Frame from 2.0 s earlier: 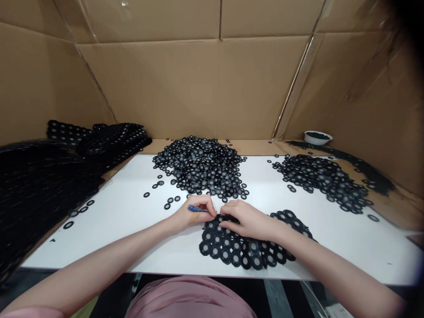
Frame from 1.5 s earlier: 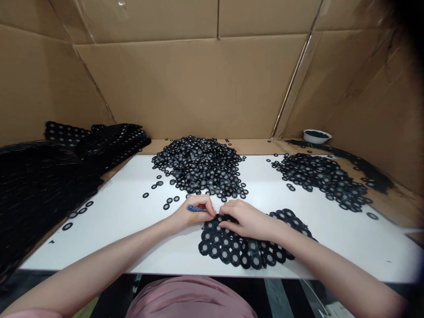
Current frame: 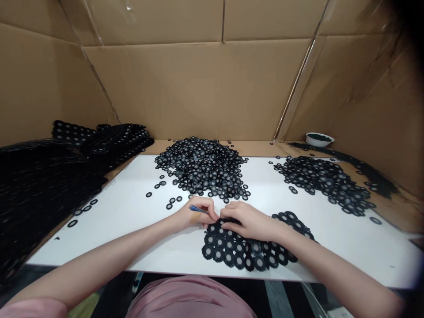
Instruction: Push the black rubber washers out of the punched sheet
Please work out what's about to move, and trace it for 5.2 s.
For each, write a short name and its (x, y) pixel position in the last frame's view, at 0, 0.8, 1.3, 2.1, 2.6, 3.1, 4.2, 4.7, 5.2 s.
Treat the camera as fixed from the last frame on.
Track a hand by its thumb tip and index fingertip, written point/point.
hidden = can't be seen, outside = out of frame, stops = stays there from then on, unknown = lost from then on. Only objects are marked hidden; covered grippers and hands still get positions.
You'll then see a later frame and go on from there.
left hand: (217, 222)/(213, 222) (217, 212)/(212, 214) (215, 211)/(213, 214) (216, 217)/(212, 222) (217, 220)/(212, 226) (218, 221)/(211, 225) (219, 218)/(215, 220) (216, 222)/(212, 228) (217, 224)/(211, 229)
right hand: (224, 226)/(228, 227) (223, 231)/(232, 217) (222, 228)/(230, 216) (221, 222)/(233, 219) (222, 223)/(231, 222) (222, 222)/(228, 223) (220, 228)/(222, 215) stops

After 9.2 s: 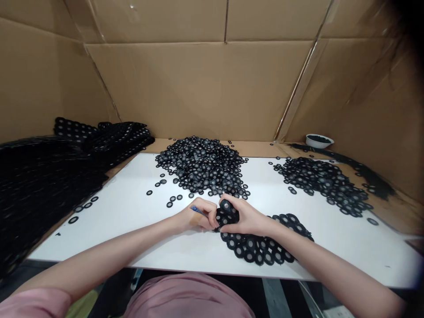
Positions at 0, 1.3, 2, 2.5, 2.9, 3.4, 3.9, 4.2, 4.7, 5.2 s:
blue pen-like tool: (198, 210) (197, 212) (189, 207) (198, 220) (200, 221) (200, 218) (201, 218) stops
left hand: (215, 228)/(211, 227) (221, 223)/(215, 226) (210, 219)/(208, 219) (220, 230)/(216, 235) (220, 230)/(216, 236) (220, 233)/(218, 233) (219, 232)/(218, 232) (219, 232)/(217, 232) (220, 231)/(218, 229) (220, 230)/(218, 228)
right hand: (223, 231)/(220, 210) (226, 239)/(222, 211) stops

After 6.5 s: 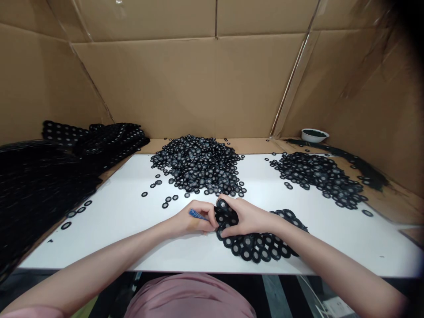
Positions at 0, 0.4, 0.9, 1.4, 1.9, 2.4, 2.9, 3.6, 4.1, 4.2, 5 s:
right hand: (223, 239)/(218, 209) (223, 238)/(219, 210) (223, 238)/(221, 211) (222, 233)/(220, 211) (222, 232)/(220, 210) (222, 228)/(221, 211) (223, 229)/(220, 211) (222, 229)/(220, 211) (223, 233)/(221, 211) stops

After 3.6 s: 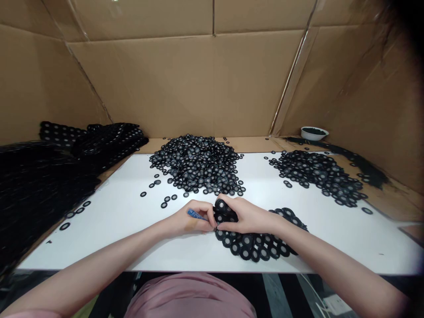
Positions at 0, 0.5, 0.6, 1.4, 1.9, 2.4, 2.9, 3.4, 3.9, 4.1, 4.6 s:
left hand: (214, 230)/(213, 227) (214, 230)/(214, 229) (214, 230)/(214, 229) (213, 223)/(209, 223) (212, 219)/(212, 221) (212, 219)/(211, 223) (212, 219)/(211, 223) (212, 222)/(211, 227) stops

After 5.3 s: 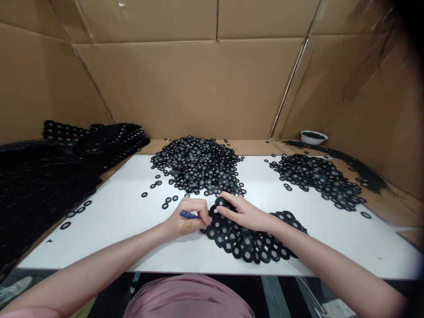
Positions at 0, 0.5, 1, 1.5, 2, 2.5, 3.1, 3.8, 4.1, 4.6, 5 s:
left hand: (210, 223)/(208, 228) (211, 220)/(209, 225) (211, 218)/(210, 222) (210, 215)/(210, 219) (209, 212)/(210, 216) (209, 209)/(210, 212) (209, 209)/(211, 212) stops

